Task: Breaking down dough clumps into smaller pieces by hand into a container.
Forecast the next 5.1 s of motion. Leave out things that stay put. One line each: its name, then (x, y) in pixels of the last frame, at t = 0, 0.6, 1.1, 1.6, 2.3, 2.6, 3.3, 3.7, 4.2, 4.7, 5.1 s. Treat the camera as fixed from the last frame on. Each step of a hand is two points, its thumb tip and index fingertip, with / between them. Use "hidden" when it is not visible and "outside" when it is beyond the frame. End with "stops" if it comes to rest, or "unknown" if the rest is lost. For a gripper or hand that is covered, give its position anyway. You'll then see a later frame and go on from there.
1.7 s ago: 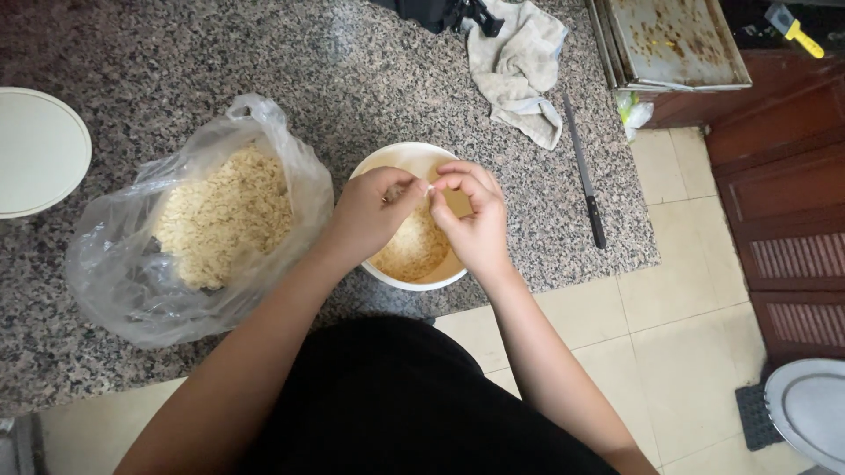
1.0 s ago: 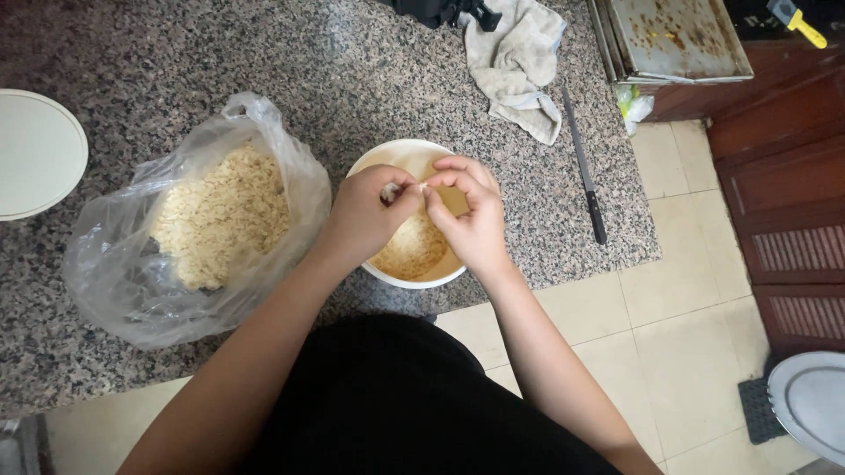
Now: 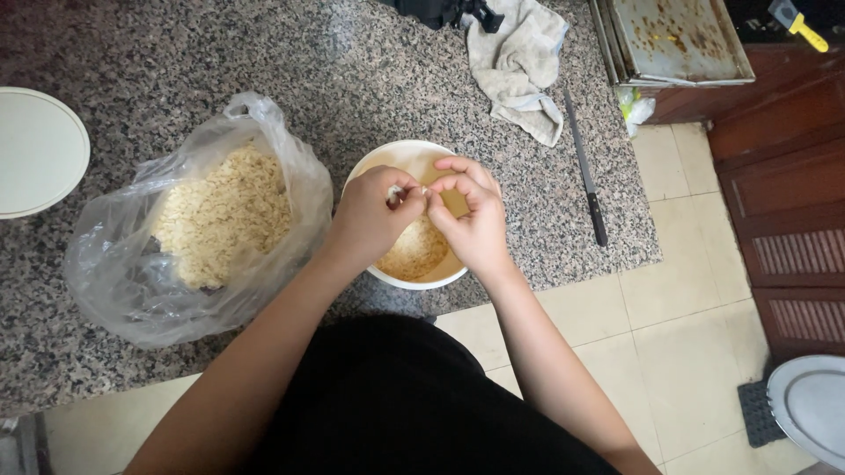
small pale dough clump: (424, 191) (417, 184) (420, 184) (420, 184) (397, 179) (405, 180) (409, 179) (414, 186) (410, 180) (417, 185) (419, 190)
left hand: (421, 196)/(417, 194) (410, 185)/(409, 187) (411, 187)/(411, 187) (414, 182)/(414, 185) (393, 189)/(397, 146) (397, 189)/(406, 148) (405, 185)/(412, 157) (406, 188)/(415, 165) stops
right hand: (427, 195)/(430, 195) (452, 182)/(452, 184) (433, 187)/(429, 184) (432, 188)/(429, 178) (431, 186)/(431, 182) (420, 194)/(422, 186) (465, 172)/(462, 173) (425, 190)/(425, 185) (453, 181)/(451, 182) (423, 196)/(427, 192) (427, 195)/(430, 194)

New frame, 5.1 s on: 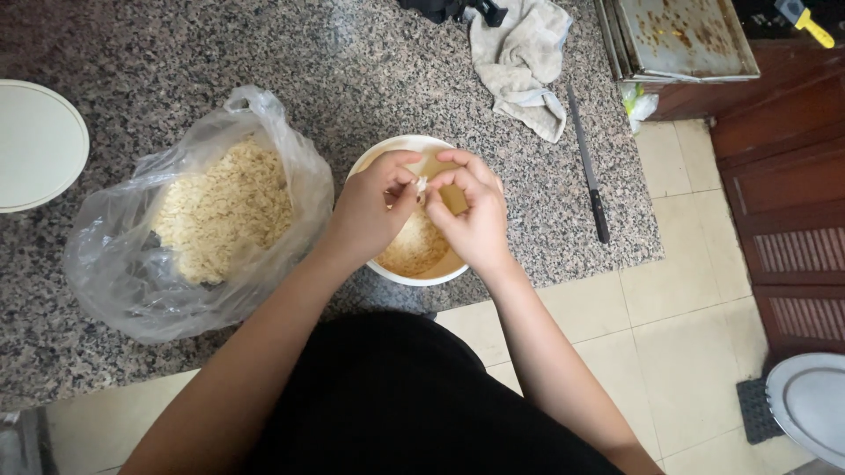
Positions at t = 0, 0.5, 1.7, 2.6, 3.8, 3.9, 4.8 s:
left hand: (413, 188)/(419, 160) (411, 186)/(414, 160) (412, 190)/(418, 161) (414, 185)/(422, 185) stops
right hand: (429, 192)/(432, 190) (434, 189)/(432, 178) (427, 186)/(430, 185) (443, 181)/(441, 180) (431, 189)/(432, 183) stops

